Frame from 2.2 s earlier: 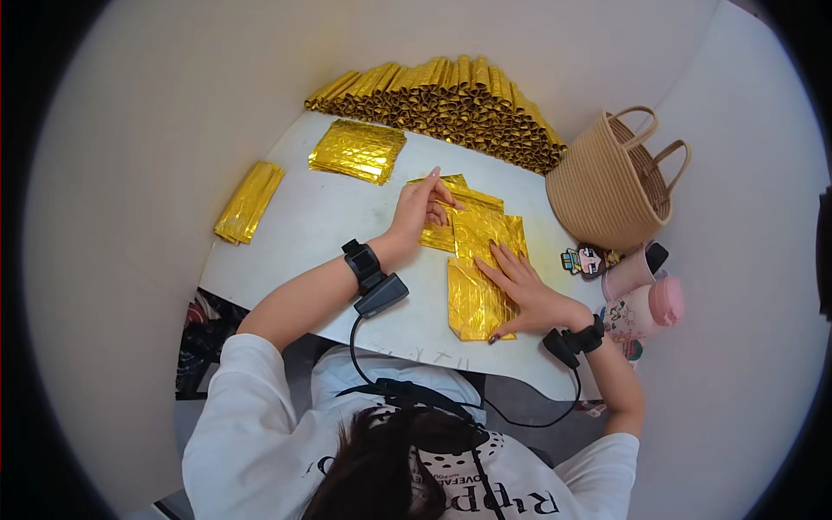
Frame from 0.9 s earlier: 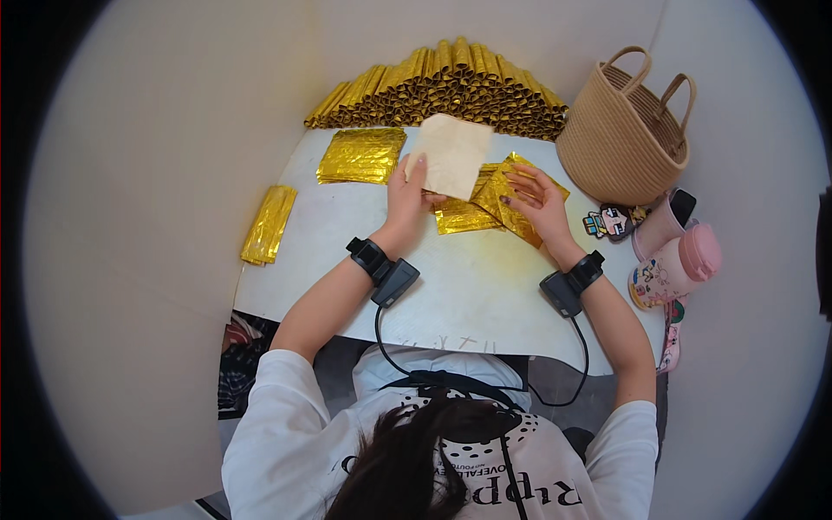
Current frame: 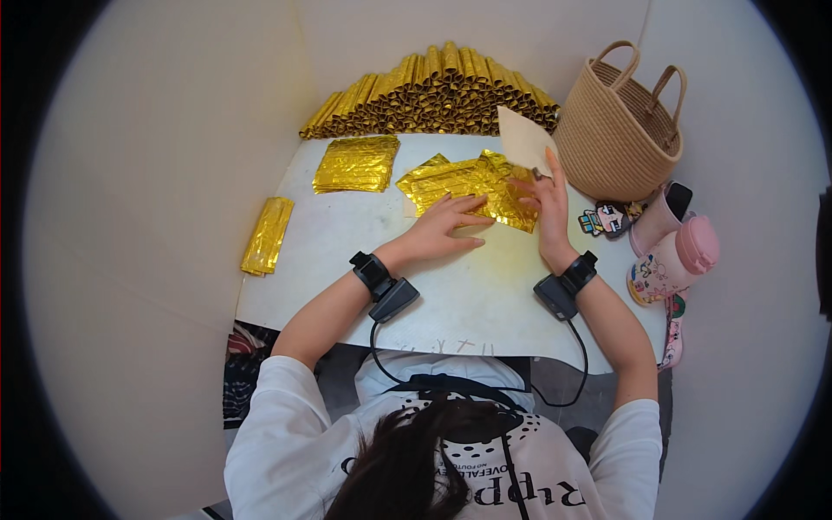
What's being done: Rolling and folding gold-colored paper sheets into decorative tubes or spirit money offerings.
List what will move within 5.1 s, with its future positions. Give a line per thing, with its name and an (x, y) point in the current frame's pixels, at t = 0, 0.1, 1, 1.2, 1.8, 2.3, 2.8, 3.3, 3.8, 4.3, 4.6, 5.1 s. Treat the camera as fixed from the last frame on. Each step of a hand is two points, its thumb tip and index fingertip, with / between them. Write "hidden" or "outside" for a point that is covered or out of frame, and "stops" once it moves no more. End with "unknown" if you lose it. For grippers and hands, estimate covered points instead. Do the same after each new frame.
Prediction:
small gold foil sheet with cream back: (526, 140) (532, 140) (520, 170) (524, 173) stops
large gold foil sheet with tan back: (510, 190) (502, 180) (491, 180) (477, 156) (480, 192) (469, 204) (464, 218) (469, 210) (458, 221) (456, 224) (453, 207) (467, 199)
left hand: (480, 246)/(492, 222) (480, 244)/(492, 217) (477, 218)/(480, 192) (454, 186)/(453, 170) (423, 171)/(424, 157) (439, 180)/(433, 150) (449, 182)/(451, 189) (447, 181)/(449, 172) (427, 174)/(432, 168) (446, 191)/(441, 190) (433, 175)/(442, 170) (449, 190)/(451, 173)
right hand: (535, 178)/(548, 151) (526, 182)/(545, 149) (546, 181)/(554, 156) (535, 195)/(550, 153) (492, 211)/(519, 150) (492, 221)/(487, 189) (494, 215)/(493, 167) (507, 192)/(499, 191) (506, 202)/(496, 192) (500, 206)/(489, 186) (487, 235)/(476, 188) (500, 219)/(488, 206)

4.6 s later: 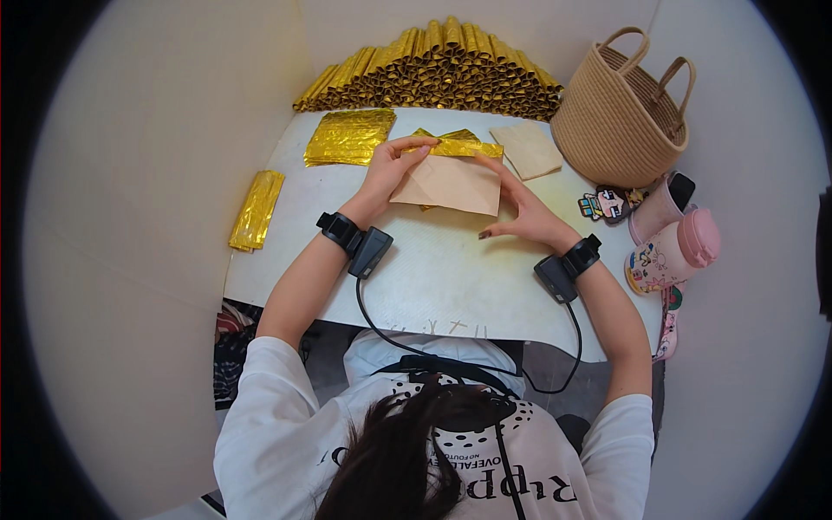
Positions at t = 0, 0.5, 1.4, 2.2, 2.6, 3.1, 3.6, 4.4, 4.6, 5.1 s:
large gold foil sheet with tan back: (451, 178) (464, 172) (470, 165) (474, 184) (471, 200) (472, 196) (480, 186) (465, 145) (464, 141) (473, 157)
left hand: (430, 149)/(439, 144) (446, 164)/(448, 148) (447, 168)/(455, 157) (453, 172)/(458, 158) (461, 186)/(466, 169) (453, 165)/(454, 167) (452, 189)/(462, 172) (441, 153)/(446, 156) (440, 152)/(446, 150) (456, 176)/(456, 159)
right hand: (484, 212)/(474, 163) (498, 197)/(486, 183) (517, 164)/(517, 152) (533, 159)/(522, 159) (506, 178)/(500, 167) (508, 176)/(501, 165) (511, 189)/(502, 179) (530, 162)/(530, 129) (516, 184)/(498, 157) (503, 180)/(498, 172)

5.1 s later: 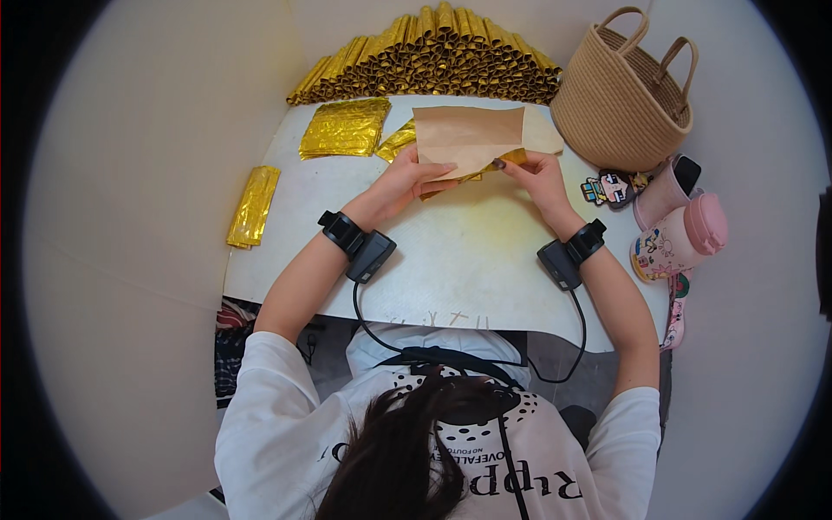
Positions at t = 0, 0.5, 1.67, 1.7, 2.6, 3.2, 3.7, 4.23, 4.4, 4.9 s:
large gold foil sheet with tan back: (469, 143) (477, 158) (472, 176) (473, 176) (474, 178) (451, 218) (457, 207) (469, 221) (469, 222) (461, 204)
left hand: (452, 163)/(452, 146) (454, 172)/(468, 156) (461, 189)/(476, 156) (462, 189)/(477, 157) (463, 190)/(472, 181) (469, 216)/(474, 207) (473, 201)/(477, 190) (484, 221)/(489, 208) (485, 216)/(490, 201) (477, 201)/(472, 161)
right hand: (501, 166)/(496, 158) (508, 154)/(505, 149) (512, 154)/(505, 139) (512, 156)/(504, 141) (508, 155)/(503, 153) (481, 174)/(478, 166) (496, 162)/(490, 150) (488, 171)/(481, 164) (488, 172)/(480, 161) (492, 161)/(477, 146)

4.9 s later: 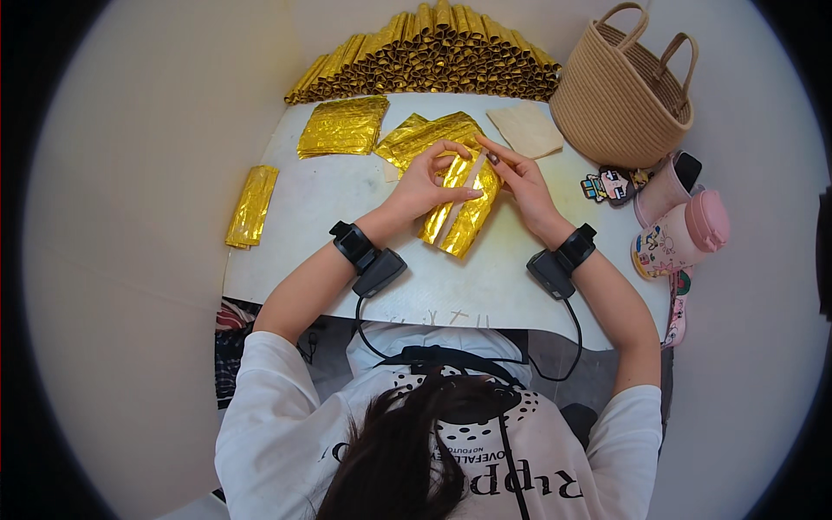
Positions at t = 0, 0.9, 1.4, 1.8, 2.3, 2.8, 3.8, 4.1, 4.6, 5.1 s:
large gold foil sheet with tan back: (462, 203) (458, 199) (462, 208) (471, 216) (477, 228) (480, 224) (473, 207) (467, 208) (461, 184) (499, 131)
left hand: (478, 199)/(472, 159) (472, 191)/(467, 146) (467, 171)/(466, 154) (456, 165)/(461, 164) (460, 181)/(463, 184) (459, 190)/(470, 179) (441, 185)/(458, 167) (439, 182)/(455, 163) (438, 163)/(448, 145) (473, 188)/(474, 168)
right hand: (492, 159)/(477, 144) (491, 169)/(478, 154) (491, 172)/(484, 154) (486, 175)/(482, 163) (478, 183)/(479, 168) (489, 197)/(471, 169) (511, 238)/(496, 232) (505, 234)/(496, 234) (499, 208)/(486, 205) (505, 170)/(495, 161)

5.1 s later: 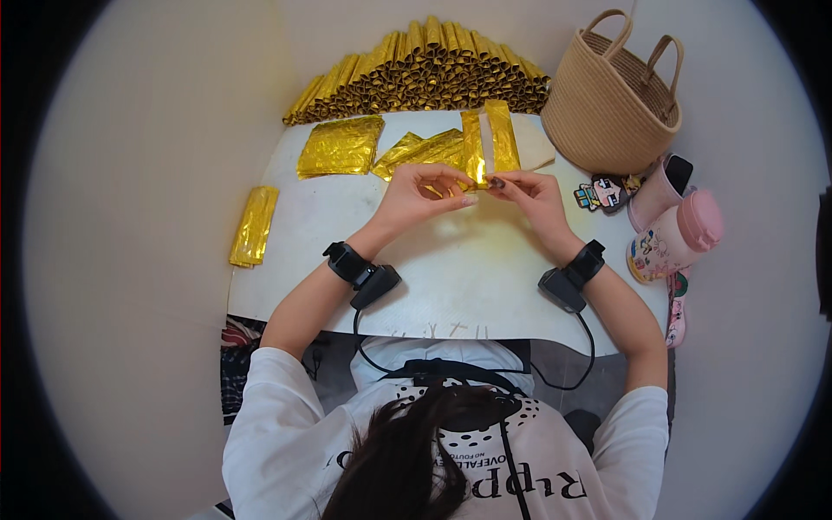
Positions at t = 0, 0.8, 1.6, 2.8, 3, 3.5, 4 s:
large gold foil sheet with tan back: (490, 146) (465, 149) (440, 164) (457, 160) (467, 161) (467, 171) (467, 177)
left hand: (468, 203)/(467, 183) (463, 192)/(454, 170) (476, 197)/(475, 181) (418, 147)/(420, 138) (423, 154)/(428, 140) (433, 163)/(437, 143) (431, 162)/(434, 146)
right hand: (498, 184)/(488, 176) (502, 179)/(500, 171) (482, 183)/(487, 165) (489, 191)/(495, 161) (495, 188)/(501, 159) (511, 167)/(508, 154) (510, 171)/(506, 160)

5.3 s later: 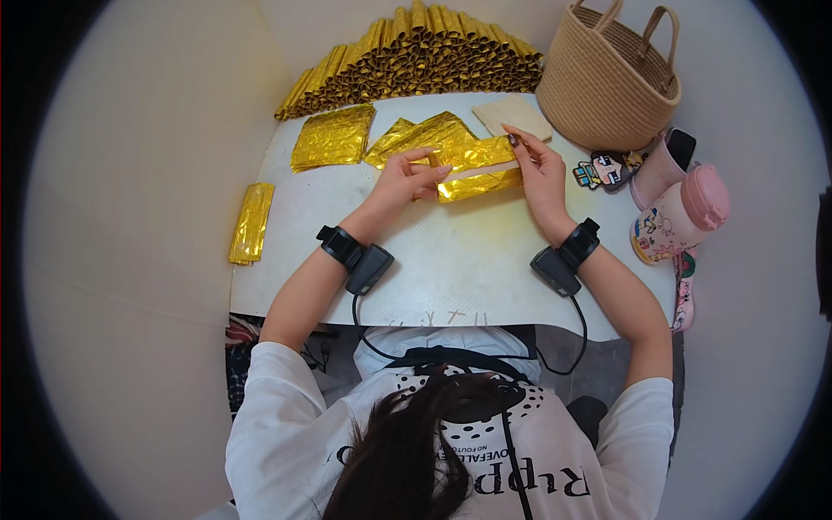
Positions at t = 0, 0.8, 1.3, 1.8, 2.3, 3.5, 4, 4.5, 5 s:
large gold foil sheet with tan back: (477, 169) (489, 176) (484, 173) (478, 168) (454, 146) (457, 148) (456, 153) (452, 155) (448, 170)
left hand: (445, 168)/(443, 164) (464, 199)/(456, 170) (462, 197)/(467, 182) (460, 195)/(459, 159) (429, 149)/(404, 139) (421, 142)/(423, 125) (420, 141)/(410, 116) (412, 139)/(405, 124) (418, 157)/(427, 144)
right hand: (515, 143)/(508, 127) (517, 146)/(507, 124) (519, 148)/(499, 124) (516, 141)/(498, 127) (504, 148)/(495, 128) (497, 159)/(496, 131) (495, 161)/(505, 127) (500, 153)/(499, 135) (497, 166)/(487, 155)

